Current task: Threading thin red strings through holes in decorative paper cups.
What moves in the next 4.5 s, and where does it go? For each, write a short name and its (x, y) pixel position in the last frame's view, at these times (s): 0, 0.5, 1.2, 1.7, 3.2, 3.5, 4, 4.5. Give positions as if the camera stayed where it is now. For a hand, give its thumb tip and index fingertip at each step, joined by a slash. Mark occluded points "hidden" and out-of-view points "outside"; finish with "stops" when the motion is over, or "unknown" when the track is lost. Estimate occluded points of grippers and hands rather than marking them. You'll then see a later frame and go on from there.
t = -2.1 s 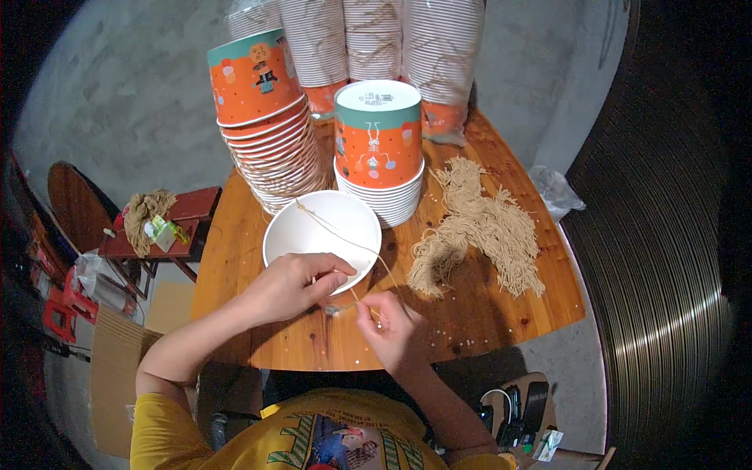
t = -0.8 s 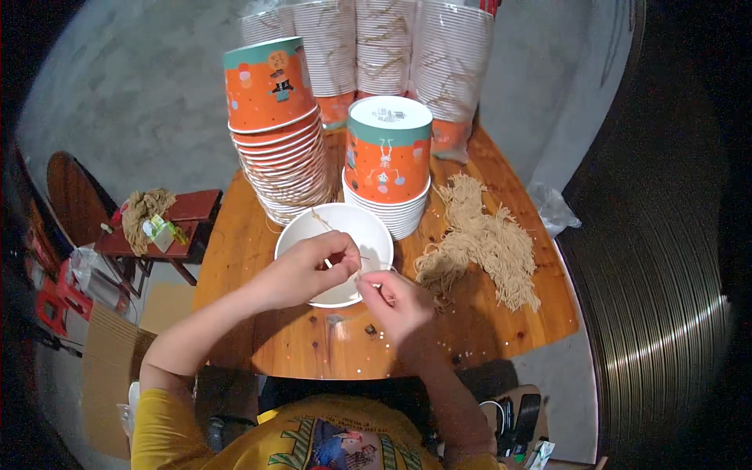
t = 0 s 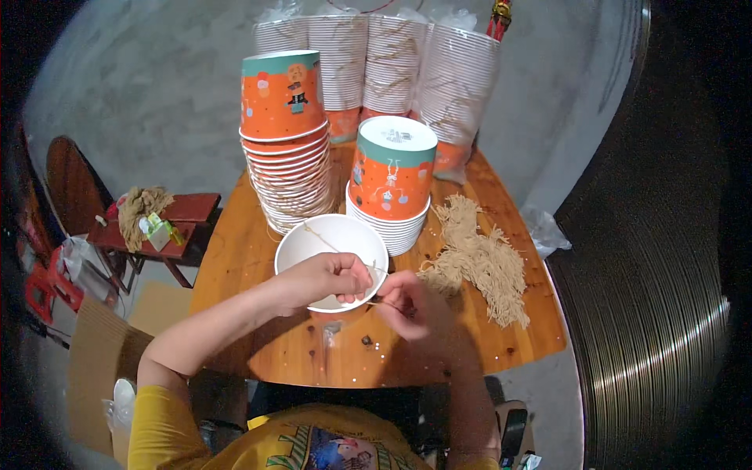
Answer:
orange and teal paper cup: (331, 261) (334, 263) (337, 267) (341, 269) (350, 272) stops
thin tan string: (368, 267) (365, 263) (374, 275) (380, 285) (394, 280) (383, 284) (387, 290) (384, 280)
left hand: (362, 288)/(368, 286) (371, 296)/(375, 300) (372, 295)/(376, 297) (375, 298)/(380, 291) (392, 301)/(391, 302) (388, 300)/(389, 297) (381, 311)/(390, 297) (379, 312)/(382, 300)
right hand: (383, 306)/(387, 290) (386, 275)/(387, 270) (365, 312)/(369, 304) (395, 291)/(396, 287) (394, 312)/(403, 309) (394, 311)/(400, 306) (390, 307)/(400, 300) (388, 307)/(399, 303)

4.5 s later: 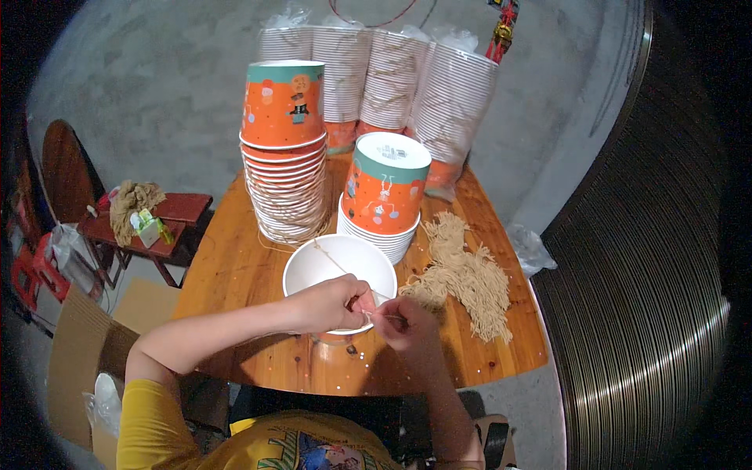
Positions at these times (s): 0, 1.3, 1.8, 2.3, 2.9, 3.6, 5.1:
left hand: (365, 320)/(368, 310) (364, 313)/(363, 310) (364, 314)/(365, 302) (365, 313)/(374, 293) (364, 308)/(369, 293) (364, 304)/(366, 293) (371, 312)/(375, 296)

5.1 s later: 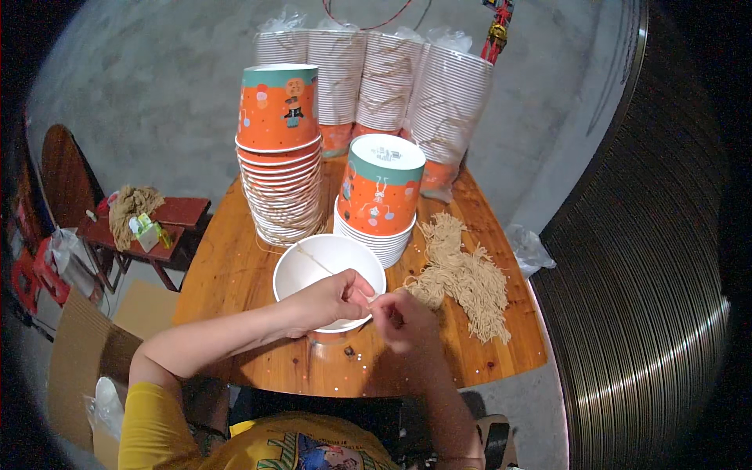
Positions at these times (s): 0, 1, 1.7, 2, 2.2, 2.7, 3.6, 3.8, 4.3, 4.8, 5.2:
thin tan string: (369, 295) (369, 291) (375, 293) (381, 306) (379, 310) (346, 269) (347, 268) (340, 269) (340, 268) (340, 251) (340, 253)
left hand: (368, 314)/(371, 297) (371, 313)/(365, 312) (368, 306)/(364, 305) (372, 308)/(368, 301) (370, 299)/(364, 293) (371, 306)/(365, 301) (339, 319)/(334, 311) (334, 314)/(338, 304) (330, 321)/(336, 317) (345, 305)/(339, 304) (339, 322)/(333, 319)
right hand: (378, 312)/(380, 306) (383, 311)/(385, 312) (386, 316)/(390, 317) (387, 317)/(392, 319) (383, 324)/(389, 321) (380, 321)/(382, 320) (349, 294)/(352, 292) (348, 289)/(352, 288) (346, 293)/(347, 291) (347, 277)/(342, 272) (342, 288)/(337, 279)

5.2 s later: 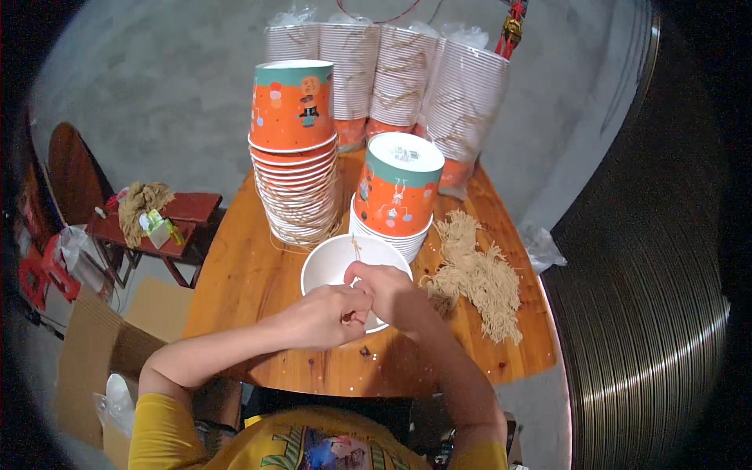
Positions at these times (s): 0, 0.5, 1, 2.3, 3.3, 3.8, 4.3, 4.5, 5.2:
orange and teal paper cup: (356, 282) (358, 278) (349, 277) (360, 304) (225, 50) (286, 104) (290, 110) stops
orange and teal paper cup: (397, 186) (397, 186) (397, 186) (397, 186) (397, 186) (397, 186) (395, 184) (402, 181) (426, 133)
thin tan string: (357, 255) (376, 262) (376, 263) (345, 287) hidden hidden hidden hidden hidden
left hand: (356, 324)/(350, 321) (315, 315)/(321, 308) (332, 300)/(326, 301) (309, 318)/(313, 309) (123, 156)/(137, 134) (223, 450)/(251, 407) outside/(302, 426) (221, 440)/(229, 370) (347, 166)/(358, 137)
right hand: (359, 290)/(354, 281) (360, 290)/(358, 288) (346, 293)/(350, 290) (359, 286)/(365, 283) (300, 92)/(298, 98) (332, 140)/(327, 146) (387, 182)/(405, 151) (392, 175)/(401, 159) (477, 186)/(507, 150)

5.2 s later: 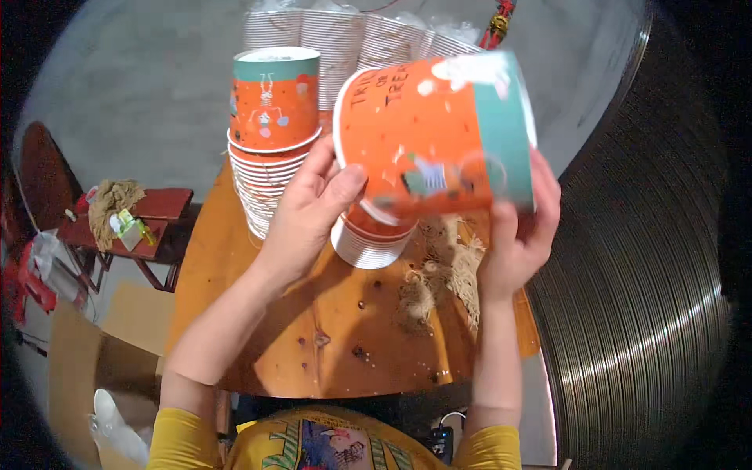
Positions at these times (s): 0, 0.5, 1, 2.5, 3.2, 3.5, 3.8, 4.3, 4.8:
orange and teal paper cup: (435, 137) (331, 280) (321, 276) (321, 276) (324, 278) (324, 274) (328, 274) stops
thin tan string: hidden hidden (361, 339) (339, 372) (339, 332) (356, 320) (355, 312) (357, 304) (359, 297)
left hand: (353, 171)/(361, 138) (315, 325)/(327, 309) (345, 347)/(354, 315) (330, 381)/(327, 368) (303, 320)/(311, 306) (319, 310)/(337, 291) (327, 313)/(348, 292) (339, 313)/(347, 302) (353, 306)/(347, 302)
right hand: (490, 198)/(519, 162) (438, 311)/(439, 311) (377, 337)/(375, 334) (337, 385)/(336, 367) (343, 341)/(344, 338) (350, 324)/(353, 323) (350, 316)/(353, 314) (352, 314)/(358, 313) (358, 315)/(366, 313)

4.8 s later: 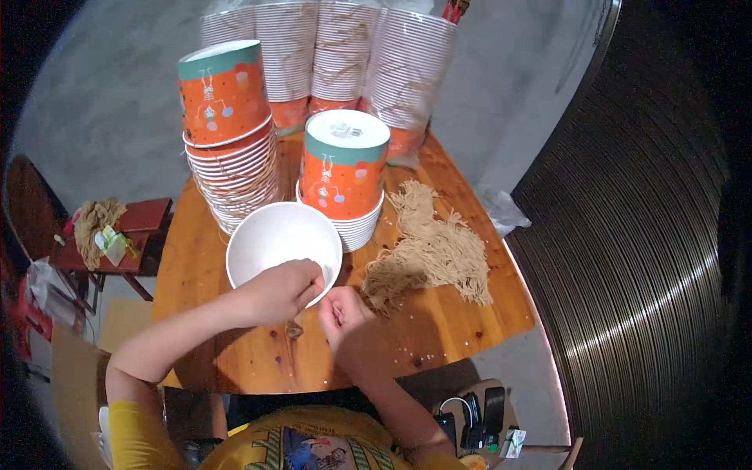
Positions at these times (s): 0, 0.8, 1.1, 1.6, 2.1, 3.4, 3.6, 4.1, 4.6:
thin tan string: (323, 282) (323, 272) (328, 270) (330, 260) (339, 266) (341, 264) (341, 267) (338, 270) (334, 268)
left hand: (317, 292)/(312, 288) (318, 271)/(326, 267) (328, 265)/(328, 265) (335, 267)/(333, 268) (335, 265)/(333, 272) (329, 269)/(333, 250) (327, 268)/(330, 253) (325, 270)/(324, 263) (323, 267)/(320, 264)
right hand: (324, 302)/(332, 298) (327, 276)/(330, 273) (331, 279)/(332, 275) (334, 245)/(327, 237) (354, 259)/(350, 252) (338, 270)/(343, 266) (338, 268)/(344, 270) (336, 270)/(342, 269) (332, 272)/(340, 271)

